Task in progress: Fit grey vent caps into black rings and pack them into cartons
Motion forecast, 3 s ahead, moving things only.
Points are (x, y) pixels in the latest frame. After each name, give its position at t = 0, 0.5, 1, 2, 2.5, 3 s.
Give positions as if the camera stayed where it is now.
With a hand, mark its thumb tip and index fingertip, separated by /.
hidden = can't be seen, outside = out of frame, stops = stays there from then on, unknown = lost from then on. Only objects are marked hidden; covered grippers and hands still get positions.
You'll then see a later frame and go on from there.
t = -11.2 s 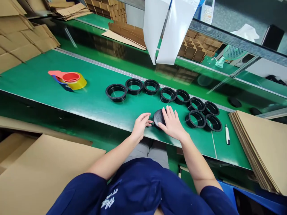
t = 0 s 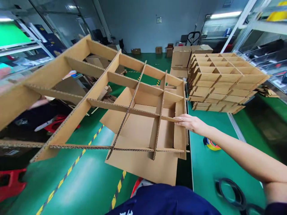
cardboard divider grid: (110, 102) (139, 113) (145, 117) (148, 117) stops
right hand: (182, 125)/(174, 125) (185, 122)/(181, 126) (181, 123)/(182, 127) (177, 125)/(176, 128) (178, 126)/(175, 128) (174, 123)/(174, 125)

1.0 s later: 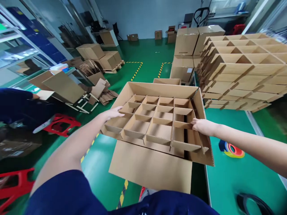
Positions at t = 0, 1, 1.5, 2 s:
left hand: (127, 115)/(124, 107) (166, 173)/(172, 167) (176, 149)/(171, 138) (185, 170)/(189, 164)
right hand: (196, 128)/(197, 133) (190, 130)/(189, 133) (191, 131)/(188, 132) (187, 127)/(186, 129)

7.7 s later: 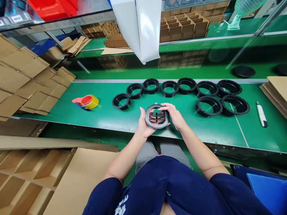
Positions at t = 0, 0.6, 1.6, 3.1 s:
grey vent cap: (157, 116) (157, 116) (150, 112) (128, 133)
black plastic ring: (122, 101) (122, 101) (142, 112) hidden
left hand: (141, 106)/(158, 104) (143, 105)/(157, 104) (134, 114)/(134, 110) (135, 145)/(124, 120)

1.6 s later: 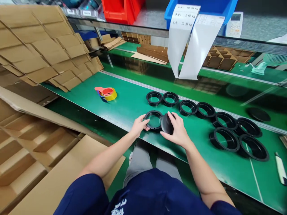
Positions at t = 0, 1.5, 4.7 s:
grey vent cap: (167, 124) (145, 139) hidden
left hand: (149, 120)/(149, 116) (147, 154)/(144, 125) (174, 111)/(164, 96)

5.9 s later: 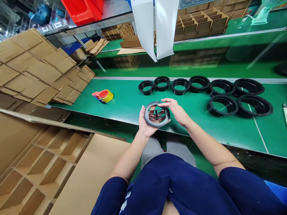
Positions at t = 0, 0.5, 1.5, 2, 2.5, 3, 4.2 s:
grey vent cap: (157, 115) (159, 109) (167, 107) (170, 107) (164, 108) (171, 106) (153, 109)
black plastic ring: (146, 87) (146, 87) (146, 87) (146, 87) (146, 87) (145, 88) (156, 114)
left hand: (144, 105)/(157, 103) (148, 102)/(160, 102) (159, 100)/(169, 101) (161, 98)/(169, 102) (156, 100)/(165, 101) (143, 85)/(138, 84) (143, 109)/(150, 111)
right hand: (170, 103)/(158, 105) (165, 115)/(158, 108) (169, 110)/(167, 110) (187, 95)/(182, 103) (163, 120)/(162, 104) (166, 115)/(171, 96) (148, 108)/(148, 98)

